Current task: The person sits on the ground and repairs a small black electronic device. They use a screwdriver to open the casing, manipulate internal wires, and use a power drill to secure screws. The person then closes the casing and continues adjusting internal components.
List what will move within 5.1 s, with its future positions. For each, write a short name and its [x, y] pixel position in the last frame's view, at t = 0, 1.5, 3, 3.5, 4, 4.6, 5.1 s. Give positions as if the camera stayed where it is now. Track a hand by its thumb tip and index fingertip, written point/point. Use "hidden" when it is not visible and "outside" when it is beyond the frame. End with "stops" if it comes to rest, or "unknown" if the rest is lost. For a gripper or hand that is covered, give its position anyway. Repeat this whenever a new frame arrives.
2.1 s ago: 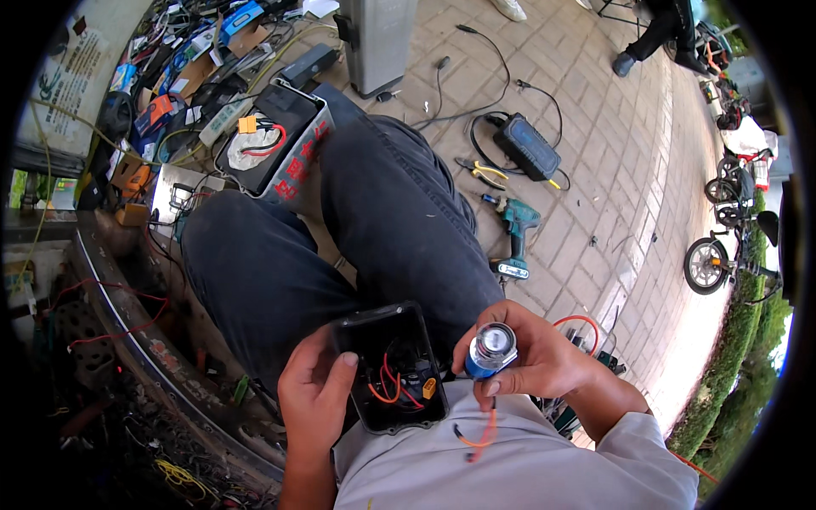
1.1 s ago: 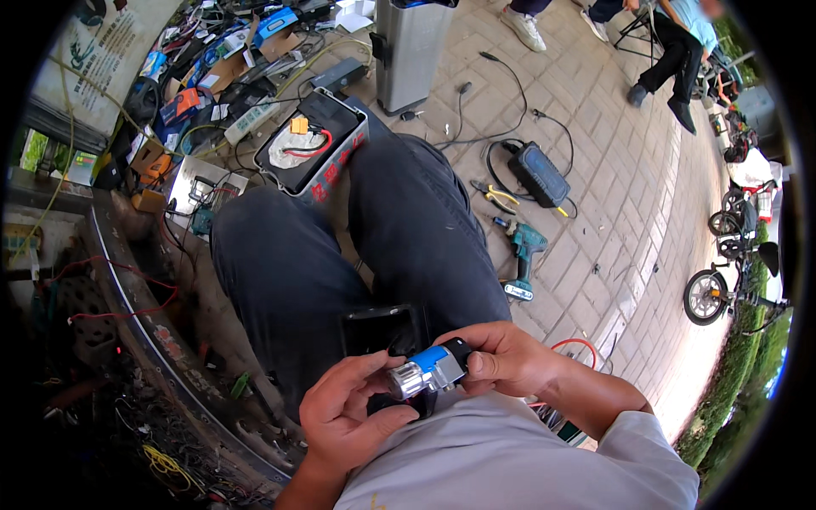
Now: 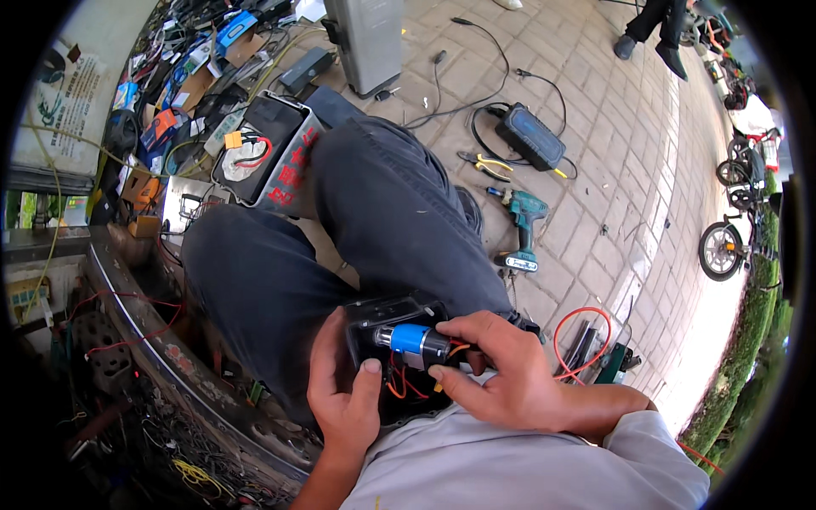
black plastic casing with wires: [395, 351] [390, 336] [387, 322] [383, 315] [383, 312] stops
silver and blue lock cylinder with wires: [412, 342] [372, 329] [382, 324] [377, 319] [381, 316] [382, 313] [368, 312]
left hand: [374, 360]/[341, 314] [361, 345]/[345, 332] [370, 343]/[345, 339] [370, 341]/[344, 337] [376, 340]/[353, 324] [356, 308]/[349, 304] [338, 305]/[337, 305]
right hand: [439, 376]/[443, 330] [429, 352]/[407, 319] [421, 342]/[417, 325] [426, 338]/[414, 313] [430, 330]/[420, 315] [430, 343]/[418, 319] [423, 350]/[405, 322]

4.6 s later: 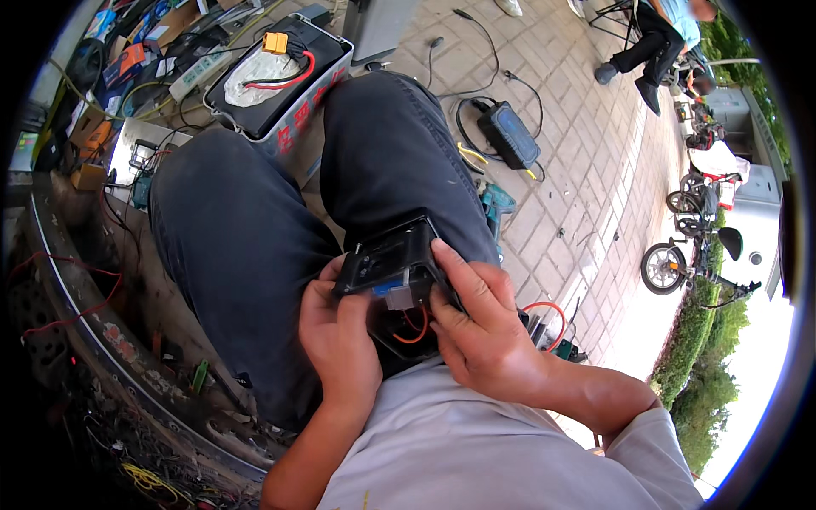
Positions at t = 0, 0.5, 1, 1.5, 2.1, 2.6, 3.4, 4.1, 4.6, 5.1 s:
black plastic casing with wires: [396, 288] [389, 286] [391, 285] [388, 282] [376, 284] [377, 285] [384, 282] [397, 229] stops
silver and blue lock cylinder with wires: [394, 291] [376, 290] [366, 298] [368, 297] [362, 309] [359, 303] [382, 297] [387, 229] [395, 228] [397, 242]
left hand: [362, 284]/[352, 280] [339, 281]/[336, 280] [325, 291]/[322, 295] [329, 293]/[328, 295] [335, 310]/[331, 301] [330, 306]/[330, 296] [384, 304]/[356, 303] [377, 250]/[317, 205] [365, 201]/[337, 176] [356, 221]/[338, 180]
right hand: [445, 325]/[438, 298] [434, 333]/[424, 301] [419, 348]/[414, 309] [423, 345]/[417, 302] [423, 369]/[409, 326] [422, 367]/[398, 323] [434, 317]/[428, 290] [454, 253]/[446, 220] [441, 246]/[437, 213] [449, 251]/[413, 153]

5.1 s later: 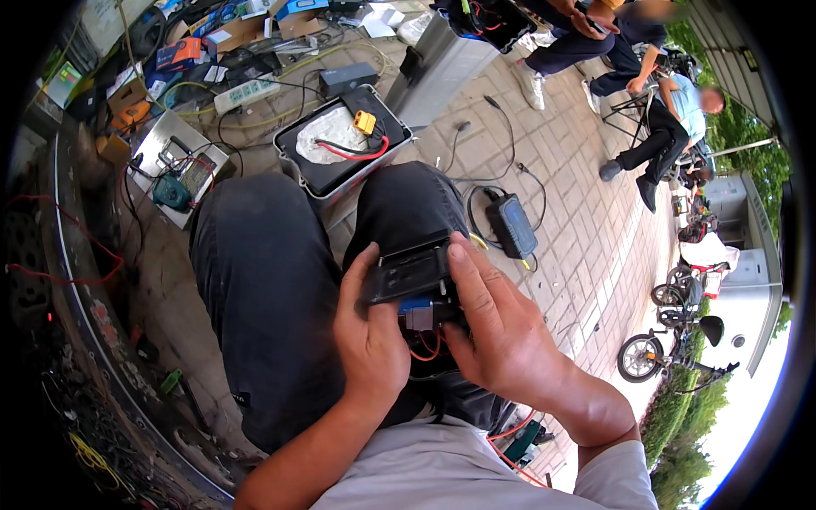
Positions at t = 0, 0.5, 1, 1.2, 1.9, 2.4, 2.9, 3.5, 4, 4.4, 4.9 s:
black plastic casing with wires: [418, 300] [422, 306] [420, 305] [417, 303] [407, 303] [412, 300] [413, 298] [405, 293] [408, 293] [402, 296] [365, 317]
silver and blue lock cylinder with wires: [418, 310] [410, 310] [410, 299] [406, 297] [393, 294] [401, 292] [398, 291] [405, 291] [399, 289] [401, 292] hidden
left hand: [385, 286]/[373, 246] [373, 290]/[369, 244] [381, 302]/[369, 239] [371, 290]/[372, 242] [366, 291]/[362, 244] [435, 303]/[378, 251] [415, 296]/[378, 250] [394, 295]/[379, 257] [415, 297]/[381, 253] [399, 286]/[371, 255] [321, 281]/[330, 253]
right hand: [457, 324]/[454, 244] [453, 321]/[441, 251] [452, 310]/[437, 245] [451, 307]/[432, 239] [440, 294]/[415, 238] [449, 292]/[430, 243] [448, 291]/[429, 238] [451, 285]/[428, 235] [455, 289]/[428, 240] [450, 309]/[443, 243] [504, 314]/[505, 312]

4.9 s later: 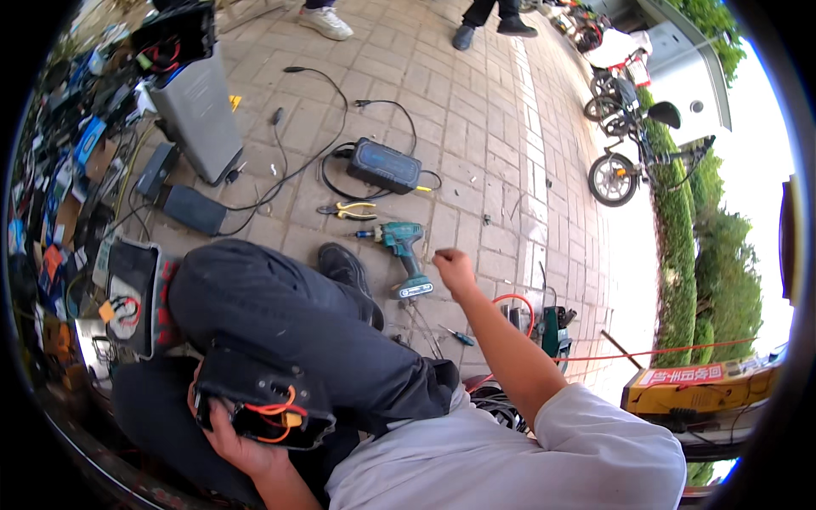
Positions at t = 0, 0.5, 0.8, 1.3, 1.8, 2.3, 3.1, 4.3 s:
black plastic casing with wires: [261, 398] [240, 424] [236, 431] [233, 442] [302, 419] [305, 416] [300, 413] [299, 417]
green-handled screwdriver: [460, 337] [453, 339] [449, 340] [444, 342] [419, 388] [325, 425] [323, 404] [360, 418]
left hand: [207, 402]/[202, 371] [191, 423]/[193, 397] [189, 424]/[195, 397] [187, 442]/[194, 416] [277, 416]/[243, 405] [280, 405]/[248, 396] [277, 410]/[246, 398] [284, 419]/[239, 400]
right hand: [430, 259]/[432, 253] [423, 298]/[423, 296] [444, 330]/[444, 328] [453, 343]/[452, 341] [438, 390]/[407, 355] [357, 429]/[342, 399] [350, 410]/[325, 395] [379, 444]/[352, 410]

